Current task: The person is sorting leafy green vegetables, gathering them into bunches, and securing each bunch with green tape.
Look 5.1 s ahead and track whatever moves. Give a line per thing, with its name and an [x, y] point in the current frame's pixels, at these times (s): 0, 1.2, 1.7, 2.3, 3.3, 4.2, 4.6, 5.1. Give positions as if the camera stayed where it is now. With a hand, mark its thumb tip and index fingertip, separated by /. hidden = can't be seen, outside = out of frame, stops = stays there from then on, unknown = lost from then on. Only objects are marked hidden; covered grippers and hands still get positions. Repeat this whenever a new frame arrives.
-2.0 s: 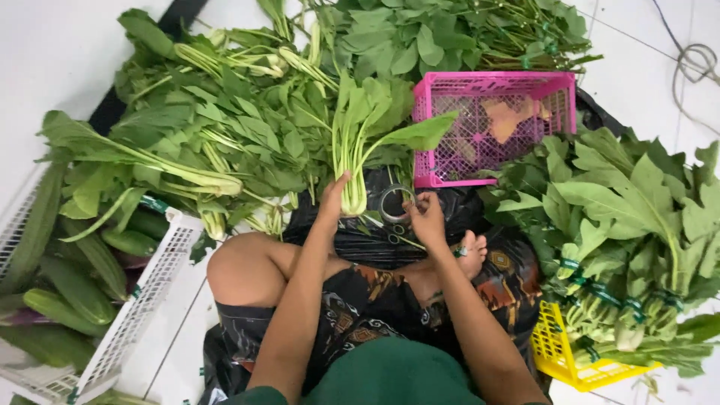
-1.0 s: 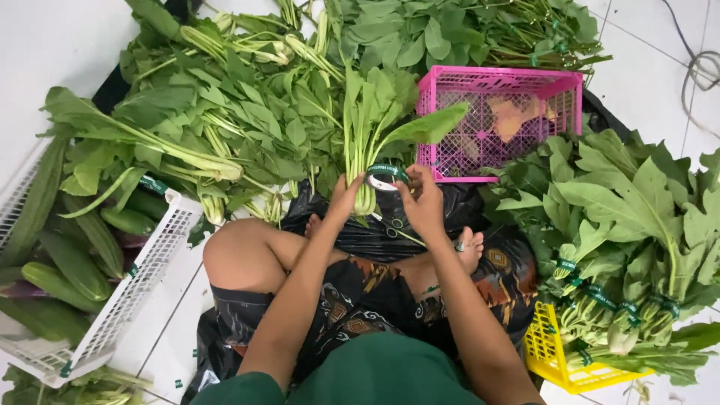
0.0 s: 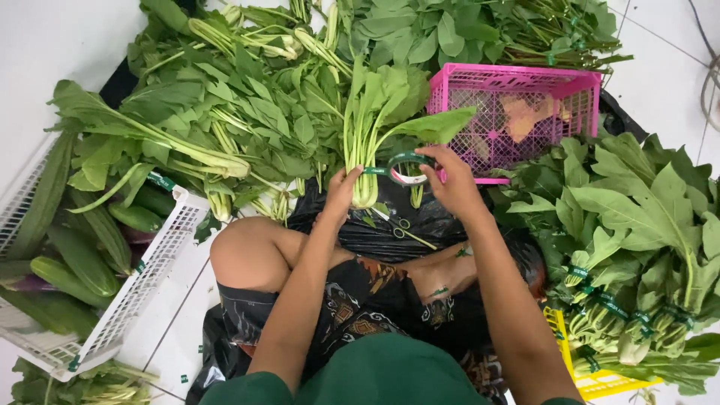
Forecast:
bunch of pale-stemmed mustard greens: [369, 128] [374, 135] [376, 132] [383, 130] [392, 128] [397, 132] [400, 139] [397, 139]
roll of green tape: [409, 169] [402, 194] [394, 199] hidden hidden [369, 192] stops
left hand: [360, 167]/[358, 170] [366, 168]/[368, 176] [368, 171]/[374, 172] [379, 178]/[375, 175] [383, 183]/[373, 188] [378, 188]/[374, 190] [379, 193]/[374, 191] [383, 194]/[383, 197]
right hand: [421, 168]/[417, 152] [417, 196]/[412, 190] [399, 195]/[392, 189] [379, 177]/[378, 187] [396, 176]/[395, 182] [391, 190]/[399, 186] [398, 196]/[406, 195] [387, 196]/[399, 194]

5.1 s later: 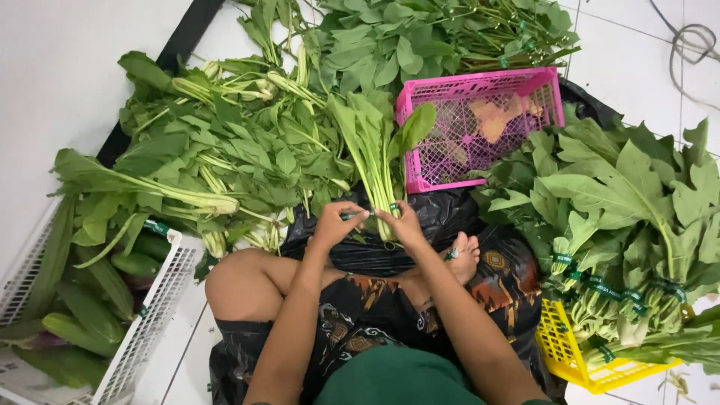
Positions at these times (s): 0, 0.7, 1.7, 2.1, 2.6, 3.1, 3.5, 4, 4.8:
bunch of pale-stemmed mustard greens: [374, 158] [365, 157] [371, 153] [358, 150] [357, 145] [350, 150] [345, 158] [347, 160] [350, 161]
roll of green tape: [350, 216] [350, 218] [367, 194] [339, 196] [332, 190] [343, 177] [372, 169] [388, 194] [388, 193]
left hand: [367, 213]/[367, 215] [363, 216]/[360, 213] [356, 200]/[365, 208] [325, 198]/[355, 197] [334, 194]/[360, 196] [332, 196]/[354, 200] [335, 192]/[356, 200] [361, 201]/[361, 203] [363, 197]/[364, 202]
right hand: [373, 213]/[387, 209] [375, 223]/[385, 198] [373, 202]/[382, 200] [351, 196]/[359, 191] [343, 188]/[355, 184] [355, 174]/[360, 162] [387, 166]/[388, 152] [398, 194]/[401, 182] [396, 239]/[397, 230]

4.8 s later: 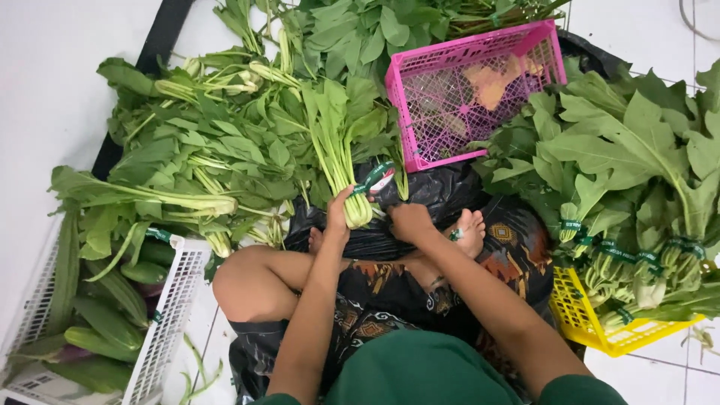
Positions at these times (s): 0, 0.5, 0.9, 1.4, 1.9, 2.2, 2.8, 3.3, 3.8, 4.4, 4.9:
bunch of pale-stemmed mustard greens: [338, 149] [338, 147] [337, 150] [343, 148] [336, 150] [340, 154] [334, 157] [405, 165] outside outside outside
small scissors: [388, 214] [392, 222] [383, 220] [382, 215] [385, 216] [385, 216] hidden hidden [362, 170] stops
left hand: [355, 185]/[357, 189] [359, 191]/[358, 191] [356, 190]/[353, 193] [367, 193]/[362, 193] [360, 190]/[358, 190] [368, 198]/[352, 189] [348, 188]/[349, 181] [370, 156]/[394, 151] outside outside [713, 362]/outside
right hand: [395, 224]/[396, 214] [397, 237]/[400, 225] [391, 234]/[384, 228] [389, 224]/[382, 215] [386, 224]/[392, 215] [389, 221]/[388, 215] [368, 222]/[370, 204] [473, 249]/[477, 219] [584, 341]/[616, 318] [656, 340]/[673, 333] [657, 337]/[675, 331]

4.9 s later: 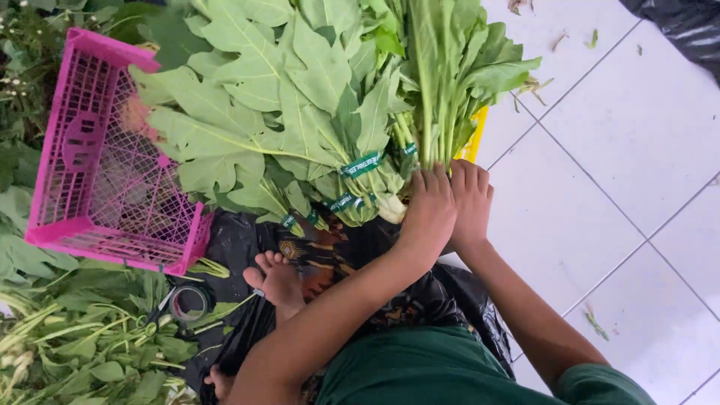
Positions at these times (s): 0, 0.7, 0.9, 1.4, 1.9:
bunch of pale-stemmed mustard greens: [444, 90] [346, 117] hidden hidden hidden
left hand: [458, 193]/[461, 172] [347, 293]/[333, 249] [210, 327]/[202, 303] [173, 367]/[177, 357] outside
right hand: [439, 186]/[445, 164] [345, 230]/[344, 224] [259, 273]/[241, 267] [228, 311]/[226, 305] [211, 359]/[203, 358]

